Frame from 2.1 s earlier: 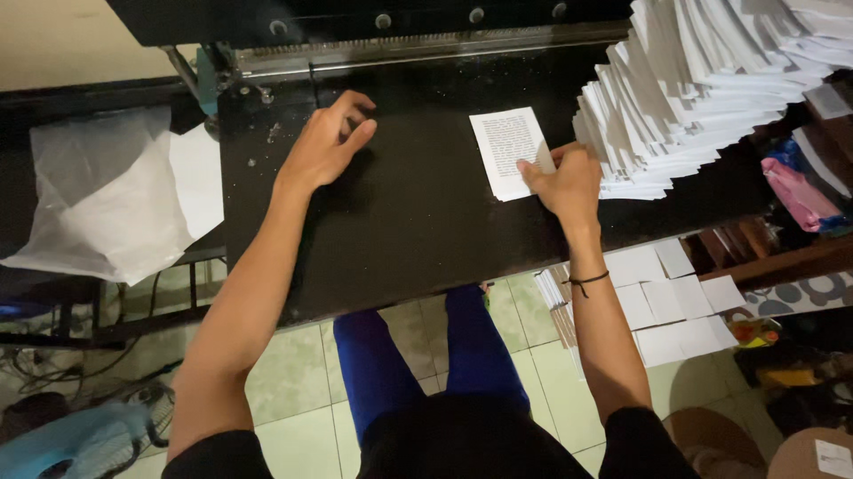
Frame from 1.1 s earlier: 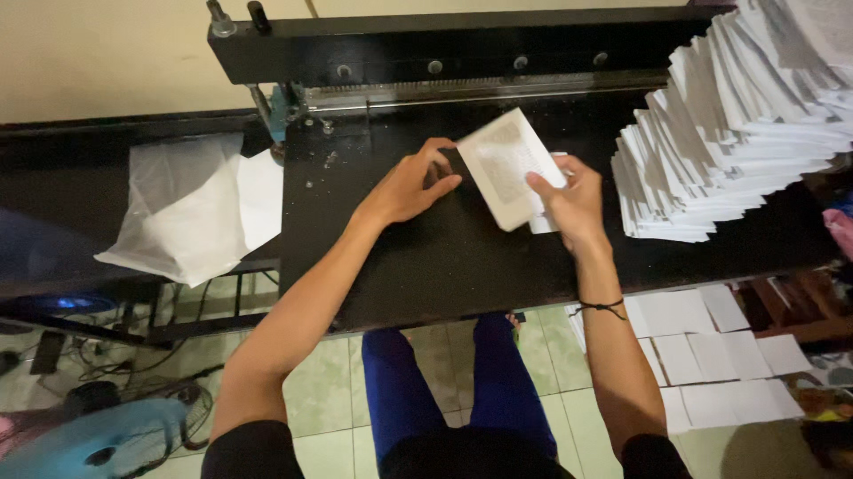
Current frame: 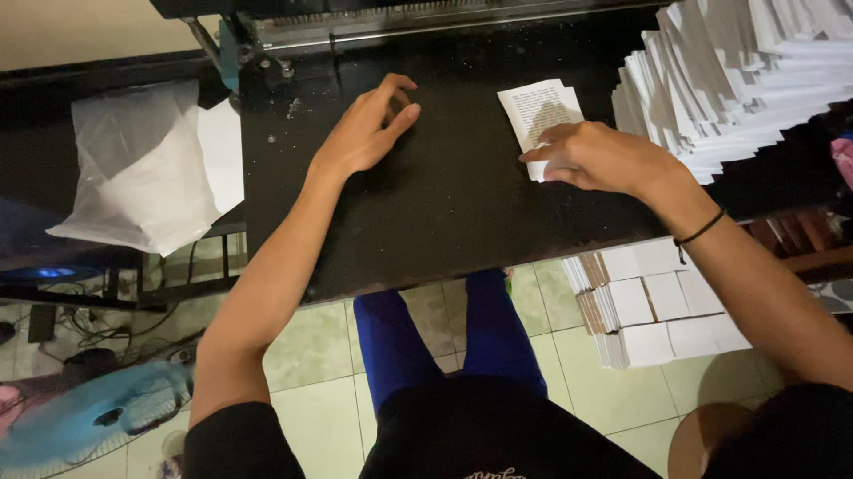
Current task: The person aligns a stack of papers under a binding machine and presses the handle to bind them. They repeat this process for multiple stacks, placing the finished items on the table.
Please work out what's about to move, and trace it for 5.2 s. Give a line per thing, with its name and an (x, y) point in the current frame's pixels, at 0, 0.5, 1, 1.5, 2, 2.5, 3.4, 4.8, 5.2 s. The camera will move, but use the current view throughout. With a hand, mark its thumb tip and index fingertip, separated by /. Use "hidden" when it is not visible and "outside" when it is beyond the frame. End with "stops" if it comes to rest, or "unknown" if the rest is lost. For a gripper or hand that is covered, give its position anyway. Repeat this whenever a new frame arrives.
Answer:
small stack of densely printed pages: (541, 120) (543, 119) (541, 106) (401, 71) (394, 70) (397, 71) (383, 48) (394, 73) (387, 55)
left hand: (417, 106)/(416, 92) (413, 100)/(414, 90) (411, 97)/(412, 91) (385, 76)/(364, 49) (387, 79)/(364, 51) (390, 89)/(375, 54) (373, 77)/(353, 58) (383, 89)/(374, 56) (380, 89)/(364, 50)
right hand: (548, 177)/(525, 162) (556, 170)/(536, 158) (555, 146)/(545, 132) (393, 150)/(390, 135) (391, 89)/(401, 63) (398, 100)/(407, 83) (412, 74)/(415, 51) (404, 87)/(409, 69) (406, 84)/(416, 53)

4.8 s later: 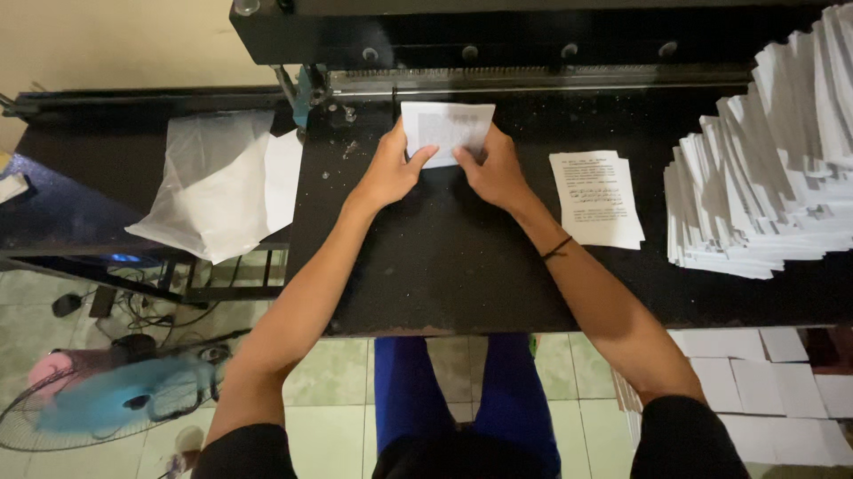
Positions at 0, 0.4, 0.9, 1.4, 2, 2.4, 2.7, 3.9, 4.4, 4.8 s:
small stack of densely printed pages: (446, 132) (442, 115) (425, 142) (428, 116) (425, 115) stops
left hand: (434, 145)/(430, 116) (432, 144)/(422, 108) (419, 154)/(397, 129) (421, 160)/(419, 149) (411, 154)/(413, 144) (411, 151)/(413, 143) (417, 152)/(418, 143) (414, 146)/(416, 137) (414, 148)/(415, 135) (417, 147)/(415, 129)
right hand: (454, 145)/(460, 130) (456, 142)/(470, 115) (441, 153)/(458, 132) (448, 126)/(464, 110) (442, 122)/(458, 108) (440, 125)/(456, 107) (440, 137)/(448, 102) (440, 137)/(452, 101) (442, 137)/(453, 100) (438, 118)/(457, 103)

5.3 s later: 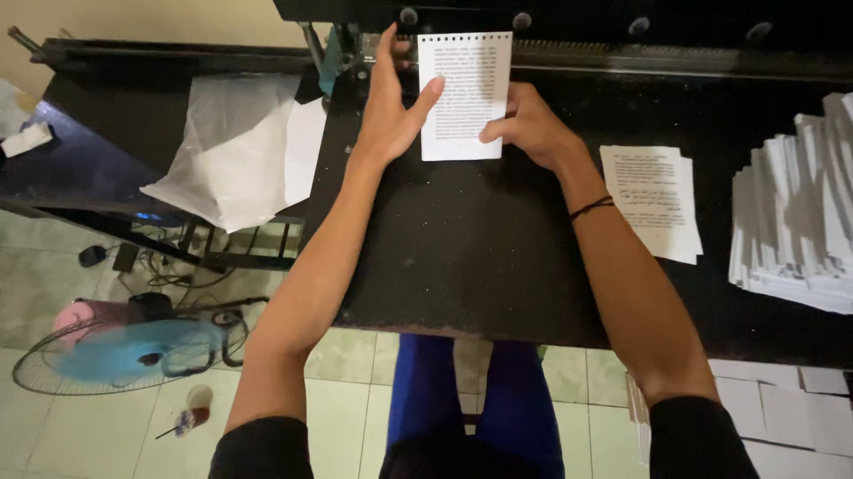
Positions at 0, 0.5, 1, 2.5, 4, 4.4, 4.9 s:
small stack of densely printed pages: (464, 97) (453, 94) (442, 88) (457, 97) (465, 97) (471, 100) (469, 104)
left hand: (439, 80)/(398, 26) (441, 87)/(437, 54) (429, 81)/(436, 58) (442, 96)/(431, 48) (426, 90)/(419, 91) (433, 95)/(424, 91) (444, 105)/(432, 84)
right hand: (480, 138)/(465, 102) (451, 103)/(458, 86) (448, 107)/(463, 64) (467, 93)/(495, 56) (464, 111)/(472, 99) (479, 110)/(490, 90) (471, 115)/(485, 109)

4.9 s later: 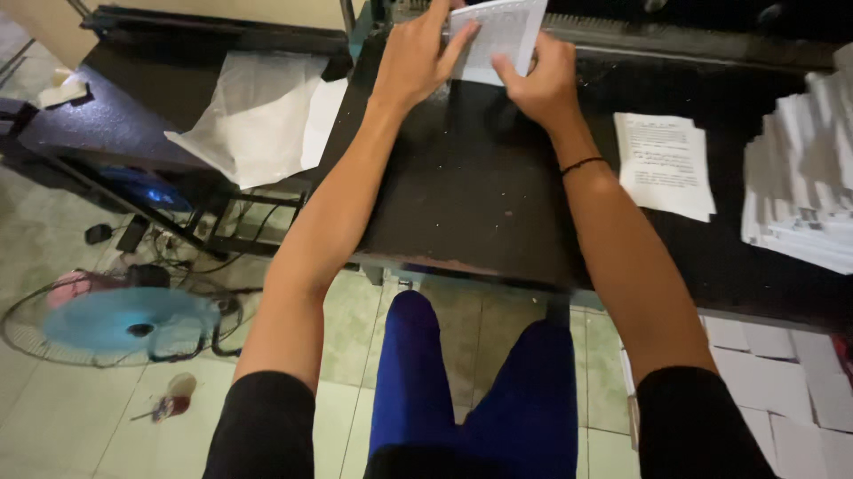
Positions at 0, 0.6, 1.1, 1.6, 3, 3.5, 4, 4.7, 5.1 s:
small stack of pages with Arabic script: (664, 164) (664, 164) (664, 164) (664, 164) (664, 164) (643, 140) (624, 136) (524, 59) (529, 64)
left hand: (472, 30)/(462, 8) (468, 32)/(456, 12) (455, 33)/(460, 10) (447, 22)/outside (513, 47)/(514, 34) (506, 67)/(512, 47) (512, 72)/(515, 56) (515, 55)/(499, 23) (517, 69)/(505, 29)
right hand: (495, 58)/(507, 54) (503, 44)/(509, 35) (509, 36)/(529, 38) (510, 21)/(522, 33) unknown

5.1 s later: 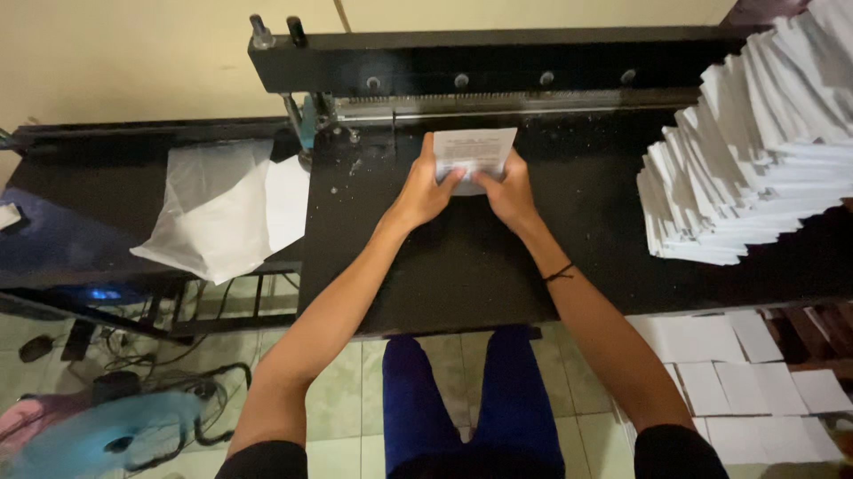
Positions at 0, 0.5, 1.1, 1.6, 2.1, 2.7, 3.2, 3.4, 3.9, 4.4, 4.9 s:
small stack of pages with Arabic script: (473, 158) (474, 154) (448, 147) (428, 137) stops
left hand: (467, 169)/(450, 139) (459, 174)/(453, 137) (444, 169)/(418, 129) (426, 174)/(425, 157) (418, 159)/(418, 153) stops
right hand: (468, 178)/(477, 148) (472, 178)/(475, 154) (462, 170)/(479, 147) (439, 145)/(453, 130) (433, 139)/(449, 125) (437, 138)/(451, 123) (434, 138)/(448, 123) (430, 139)/(447, 124) (445, 140)/(453, 122) stops

